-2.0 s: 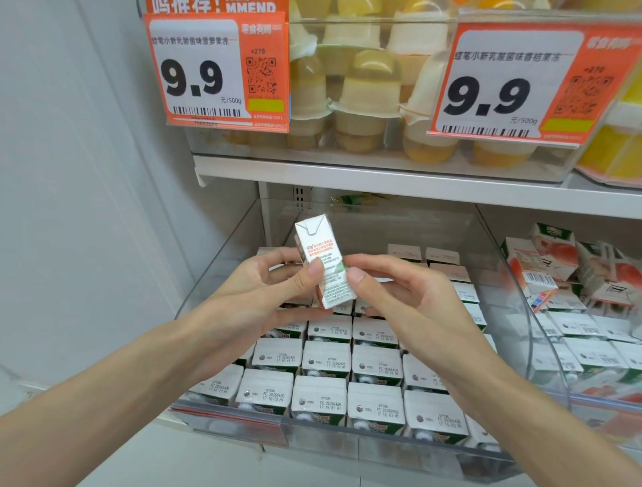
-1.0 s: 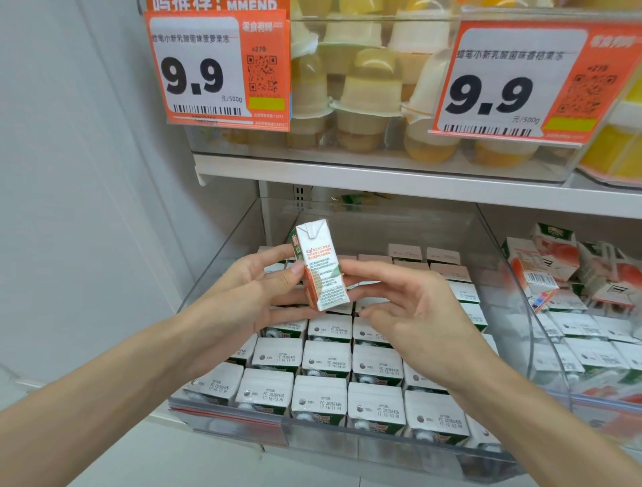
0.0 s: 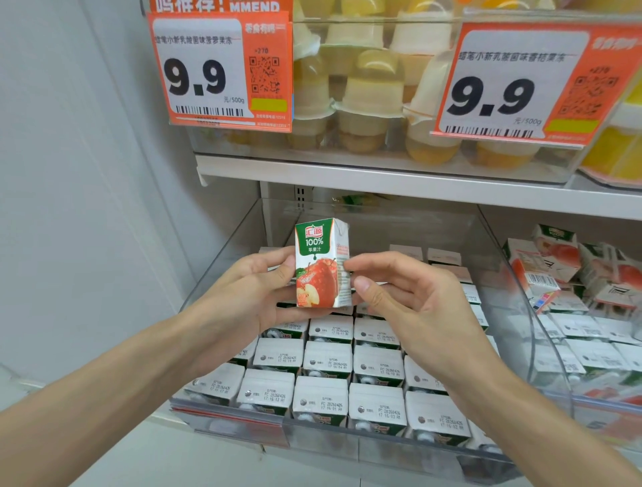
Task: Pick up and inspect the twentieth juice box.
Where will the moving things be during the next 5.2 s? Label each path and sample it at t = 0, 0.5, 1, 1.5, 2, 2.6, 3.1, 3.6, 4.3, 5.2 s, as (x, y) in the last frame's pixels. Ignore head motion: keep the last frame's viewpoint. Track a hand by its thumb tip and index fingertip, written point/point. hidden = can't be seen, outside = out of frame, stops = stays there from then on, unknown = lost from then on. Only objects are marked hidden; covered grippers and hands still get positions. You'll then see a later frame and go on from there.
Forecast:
small apple juice box: (322, 263) (332, 269) (331, 261) (329, 262) (331, 271) (327, 281) (345, 262) (349, 265) (354, 282) (346, 265)
left hand: (302, 261)/(329, 255) (320, 275)/(325, 254) (315, 273)/(325, 249) (316, 268)/(322, 247) (323, 279)/(345, 259) (312, 243)/(334, 243) (331, 288)/(335, 245) (329, 297)/(334, 239) (336, 325)/(356, 248) (333, 292)/(344, 251)
right hand: (360, 284)/(348, 270) (332, 310)/(341, 265) (354, 279)/(342, 276) (354, 277)/(333, 274) (352, 286)/(344, 269) (342, 307)/(335, 256) (356, 287)/(348, 243) (362, 273)/(347, 246) (378, 259)/(373, 234) (363, 286)/(360, 250)

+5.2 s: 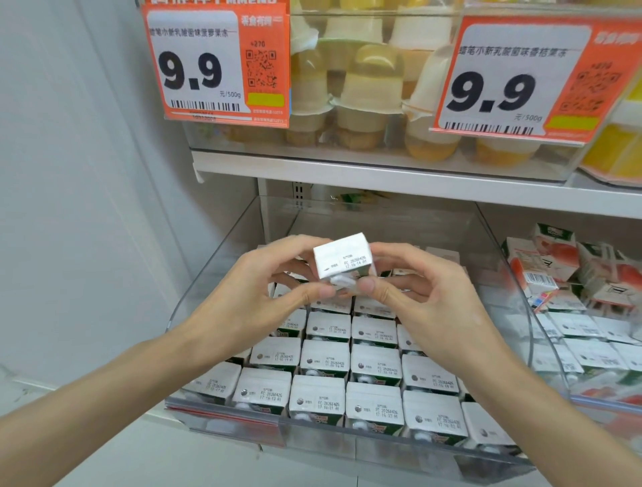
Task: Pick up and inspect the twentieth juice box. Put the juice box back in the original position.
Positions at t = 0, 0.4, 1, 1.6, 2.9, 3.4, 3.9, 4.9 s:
small apple juice box: (344, 263) (351, 261) (346, 268) (346, 271) (357, 277) (409, 274) (438, 286) (408, 307)
left hand: (330, 290)/(342, 249) (339, 286)/(347, 258) (346, 303)/(345, 238) (335, 286)/(329, 229) (356, 319)/(348, 271) (387, 309)/(384, 245) (371, 307)/(378, 287) (365, 310)/(371, 288)
right hand: (360, 284)/(358, 248) (329, 309)/(346, 248) (340, 308)/(347, 232) (360, 282)/(373, 233) (348, 295)/(360, 249) (408, 279)/(412, 226) (443, 287)/(434, 252) (378, 301)/(370, 276)

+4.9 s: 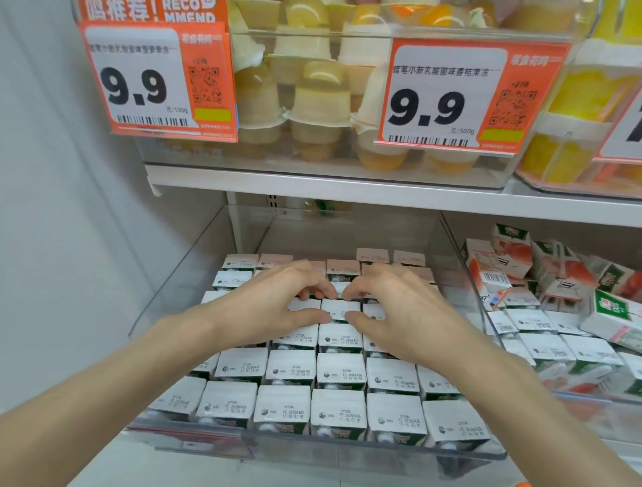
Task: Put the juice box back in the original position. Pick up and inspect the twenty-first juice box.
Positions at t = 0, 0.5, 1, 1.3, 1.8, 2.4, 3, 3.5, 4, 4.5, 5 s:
small apple juice box: (340, 310) (340, 310) (325, 283) (303, 278) (302, 284) (301, 282) (289, 274) (285, 269) (285, 270) (290, 273) (289, 275)
left hand: (333, 316)/(339, 293) (306, 320)/(315, 302) (308, 300)/(318, 265) (281, 278)/(300, 258) (271, 281)/(299, 266) (273, 275)/(295, 253) (279, 292)/(293, 256) (268, 279)/(286, 242) (270, 282)/(287, 244) (283, 290)/(289, 246) (268, 271)/(290, 255)
right hand: (345, 306)/(338, 282) (338, 319)/(340, 298) (331, 279)/(322, 255) (316, 283)/(320, 261) (317, 283)/(318, 269) (322, 278)/(317, 271) (328, 293)/(304, 264) (296, 318)/(295, 259) (311, 313)/(290, 266) (286, 303)/(295, 256) (289, 303)/(299, 280)

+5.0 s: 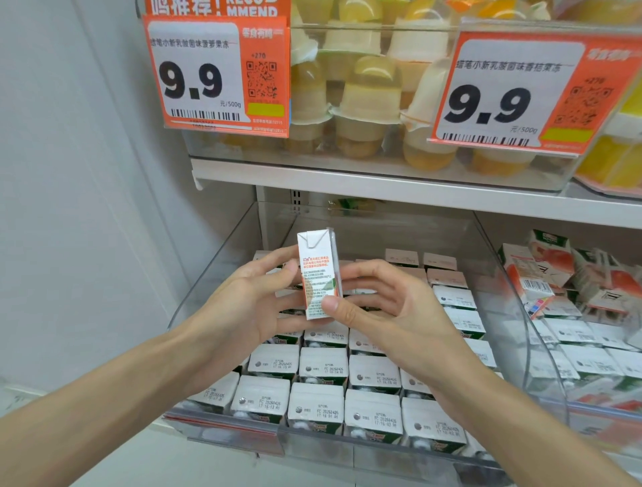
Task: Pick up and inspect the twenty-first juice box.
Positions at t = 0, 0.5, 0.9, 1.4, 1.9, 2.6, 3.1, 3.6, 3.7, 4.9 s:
small apple juice box: (320, 273) (326, 280) (319, 280) (327, 278) (322, 280) (327, 285) (321, 278) (332, 274) (331, 275) (322, 277)
left hand: (303, 268)/(323, 253) (315, 293)/(312, 254) (321, 292)/(327, 261) (313, 281)/(321, 253) (308, 281)/(337, 267) (314, 287)/(329, 264) (318, 282)/(335, 266) (315, 276)/(329, 246) (313, 278)/(325, 246) (318, 275)/(319, 263)
right hand: (326, 301)/(334, 278) (332, 303)/(340, 272) (330, 297)/(340, 275) (344, 285)/(332, 260) (346, 289)/(344, 270) (345, 283)/(341, 270) (348, 274)/(333, 265) (356, 267)/(349, 264) (357, 270)/(348, 267) (335, 286)/(341, 274)

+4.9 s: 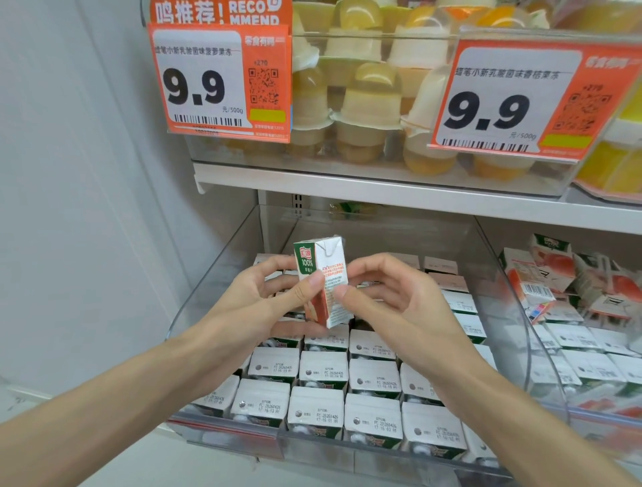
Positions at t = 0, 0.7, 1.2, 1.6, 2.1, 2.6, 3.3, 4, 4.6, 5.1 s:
small apple juice box: (323, 281) (331, 280) (334, 278) (334, 273) (329, 275) (334, 283) (332, 280) (322, 277) (335, 283) (337, 284)
left hand: (318, 279)/(320, 267) (312, 270)/(311, 241) (324, 301)/(327, 254) (325, 302)/(324, 258) (327, 304)/(328, 263) (321, 298)/(321, 259) (329, 305)/(319, 240) (317, 302)/(318, 267) (349, 310)/(331, 264) (325, 299)/(330, 238)
right hand: (336, 290)/(341, 277) (349, 269)/(348, 251) (355, 312)/(343, 258) (337, 297)/(339, 256) (335, 297)/(342, 263) (341, 295)/(347, 263) (356, 267)/(348, 253) (333, 312)/(339, 257) (333, 306)/(344, 266) (349, 299)/(333, 230)

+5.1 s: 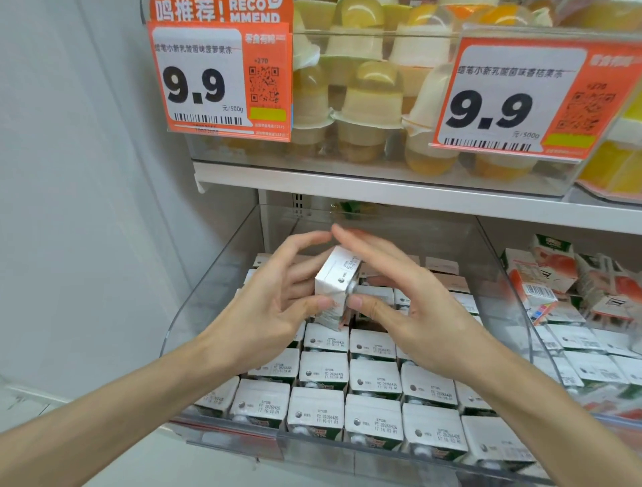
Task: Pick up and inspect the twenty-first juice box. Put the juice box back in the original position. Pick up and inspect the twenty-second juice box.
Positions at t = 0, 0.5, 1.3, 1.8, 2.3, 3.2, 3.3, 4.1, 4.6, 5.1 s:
small apple juice box: (337, 284) (383, 289) (366, 317) stops
small apple juice box: hidden (331, 311) (331, 311) (334, 294) (326, 280) (323, 273) (324, 272) (322, 273) (317, 273) (323, 273)
left hand: (325, 300)/(331, 238) (330, 313)/(339, 291) (330, 316)/(334, 294) (335, 297)/(335, 277) (317, 301)/(316, 270) (299, 274)/(323, 252) (300, 275)/(324, 250) (316, 282)/(338, 270) (315, 278)/(337, 270) (307, 290)/(307, 261)
right hand: (349, 299)/(334, 229) (370, 301)/(380, 259) (369, 312)/(361, 285) (334, 300)/(329, 271) (340, 284)/(350, 237) (347, 279)/(351, 283) (347, 277)/(349, 282) (345, 272)/(330, 265) (331, 285)/(338, 261) (341, 282)/(344, 278)

